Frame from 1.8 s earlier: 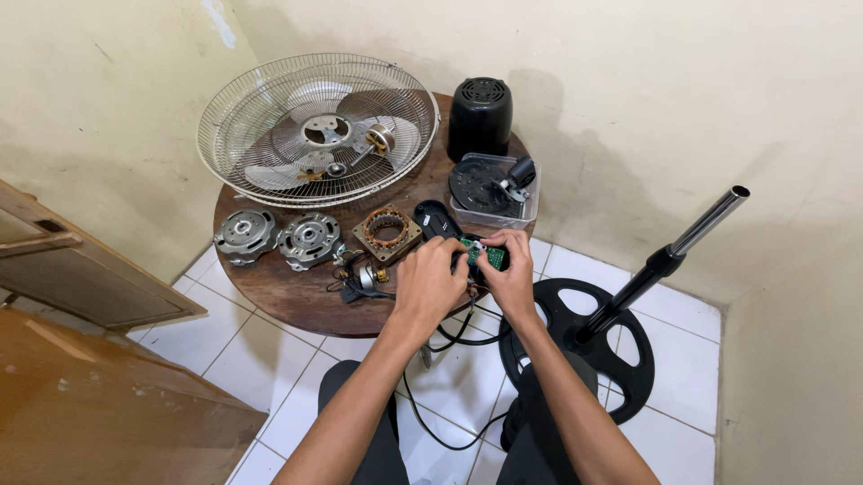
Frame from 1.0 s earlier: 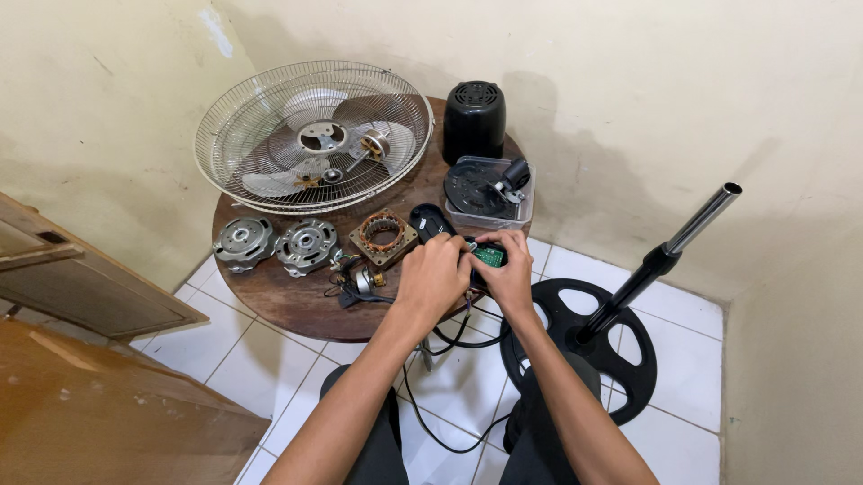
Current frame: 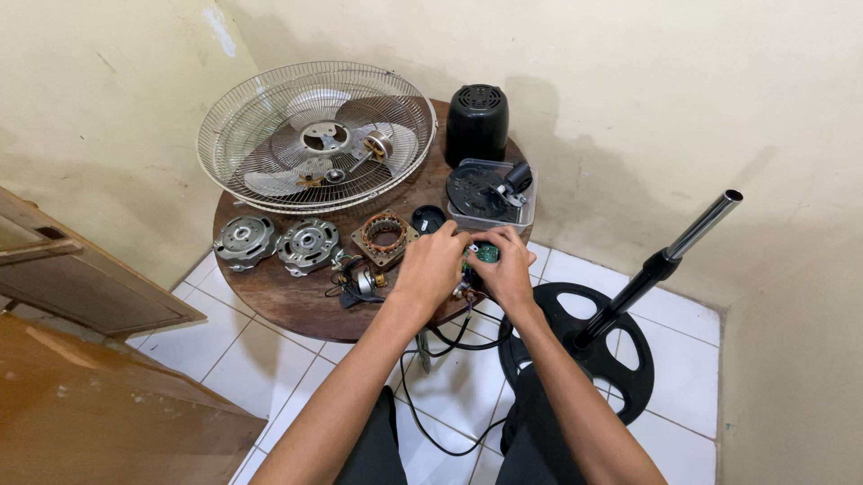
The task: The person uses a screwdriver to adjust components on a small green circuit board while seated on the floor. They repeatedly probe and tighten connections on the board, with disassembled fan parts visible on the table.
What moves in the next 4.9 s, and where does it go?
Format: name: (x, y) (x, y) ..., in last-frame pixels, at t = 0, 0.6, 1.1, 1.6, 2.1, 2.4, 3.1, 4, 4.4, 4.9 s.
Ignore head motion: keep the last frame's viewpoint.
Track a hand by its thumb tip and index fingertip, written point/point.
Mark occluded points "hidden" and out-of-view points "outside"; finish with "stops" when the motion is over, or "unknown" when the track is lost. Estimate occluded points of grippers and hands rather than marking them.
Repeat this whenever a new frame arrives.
left hand: (460, 255)/(464, 244) (453, 255)/(458, 244) (458, 261)/(463, 248) (454, 270)/(461, 254) (459, 267)/(460, 251) (462, 267)/(461, 251) (463, 270)/(464, 257) (452, 280)/(462, 258) (452, 271)/(455, 262) (458, 263)/(458, 259)
right hand: (468, 259)/(474, 242) (476, 250)/(476, 235) (478, 250)/(478, 234) (475, 251)/(481, 223) (477, 251)/(482, 223) (482, 252)/(489, 218) (479, 256)/(481, 229) (480, 256)/(480, 239) (479, 265)/(479, 243) (479, 267)/(477, 249)

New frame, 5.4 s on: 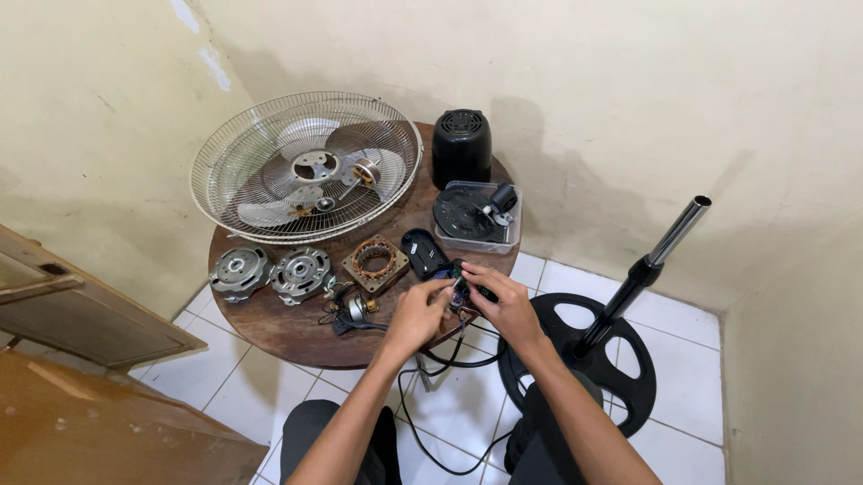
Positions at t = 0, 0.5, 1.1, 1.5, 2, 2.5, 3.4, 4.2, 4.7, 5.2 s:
black-handled screwdriver: (444, 290) (439, 276) (427, 241) (439, 240) (429, 231) (436, 242) (468, 261) (463, 257) (462, 258) (458, 264)
left hand: (449, 293)/(453, 282) (437, 283)/(434, 285) (422, 254)/(424, 247) (424, 252)/(424, 248) (430, 243)/(423, 242) (441, 254)/(436, 250) (470, 273)/(470, 263) (474, 269)/(466, 260) (472, 271)/(463, 266) (458, 266)/(457, 261)
right hand: (469, 290)/(466, 273) (471, 286)/(467, 268) (471, 273)/(472, 257) (472, 275)/(471, 260) (472, 277)/(471, 262) (472, 275)/(473, 260) (473, 276)/(476, 266) (475, 276)/(481, 271) (475, 275)/(475, 268) (475, 271)/(482, 272)

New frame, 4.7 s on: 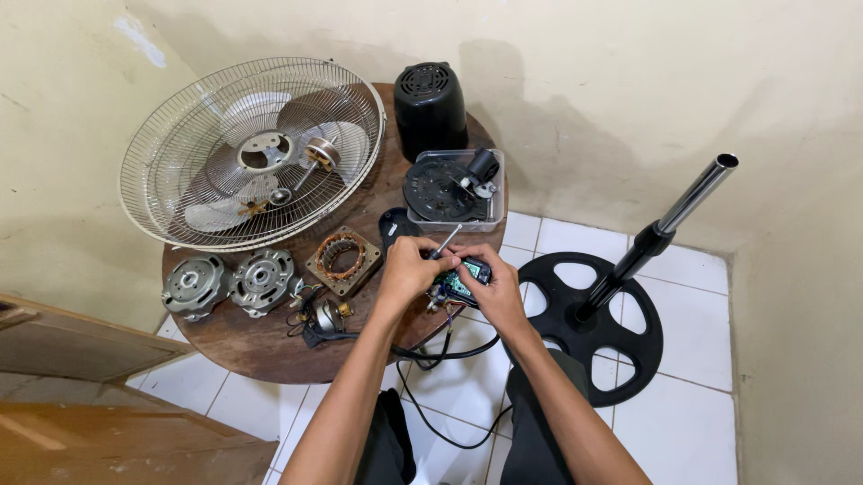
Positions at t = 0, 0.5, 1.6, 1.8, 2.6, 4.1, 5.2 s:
black-handled screwdriver: (442, 245) (438, 256) (448, 254) (443, 256) (419, 262) (419, 295) (413, 297)
left hand: (455, 260)/(446, 254) (437, 259)/(436, 252) (438, 270)/(447, 258) (449, 268)/(439, 263) (438, 268)/(433, 261) (432, 299)/(420, 283) (425, 298)/(410, 275)

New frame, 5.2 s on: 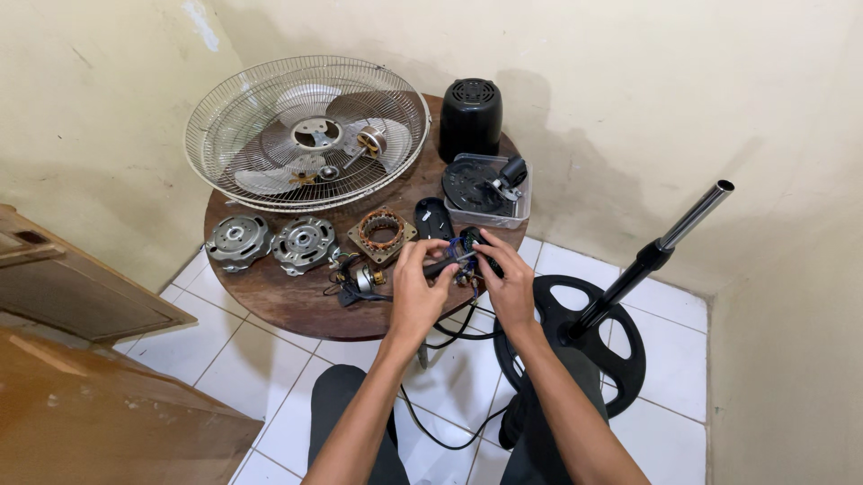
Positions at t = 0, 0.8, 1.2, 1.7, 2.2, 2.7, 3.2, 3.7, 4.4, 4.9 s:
left hand: (456, 266)/(445, 244) (448, 266)/(447, 264) (454, 278)/(448, 260) (451, 265)/(443, 255) (450, 264)/(443, 248) (449, 266)/(450, 266) (450, 264)/(452, 262) (463, 266)/(461, 251) (456, 270)/(445, 251) (459, 271)/(450, 255)

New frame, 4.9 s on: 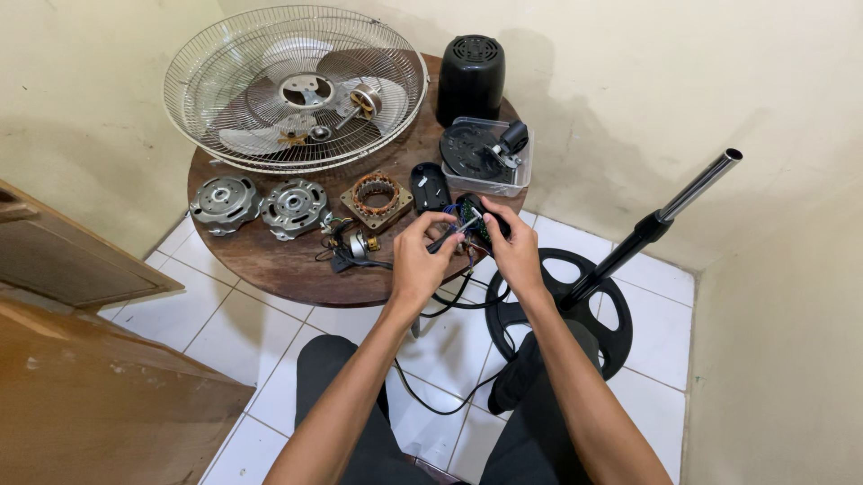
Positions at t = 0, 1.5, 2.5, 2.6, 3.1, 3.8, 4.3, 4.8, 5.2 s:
left hand: (459, 238)/(450, 222) (462, 237)/(457, 223) (459, 243)/(461, 226) (462, 239)/(462, 221) (461, 250)/(464, 228) (453, 242)/(453, 230) (469, 243)/(469, 227) (459, 238)/(468, 227) (462, 239)/(466, 234)

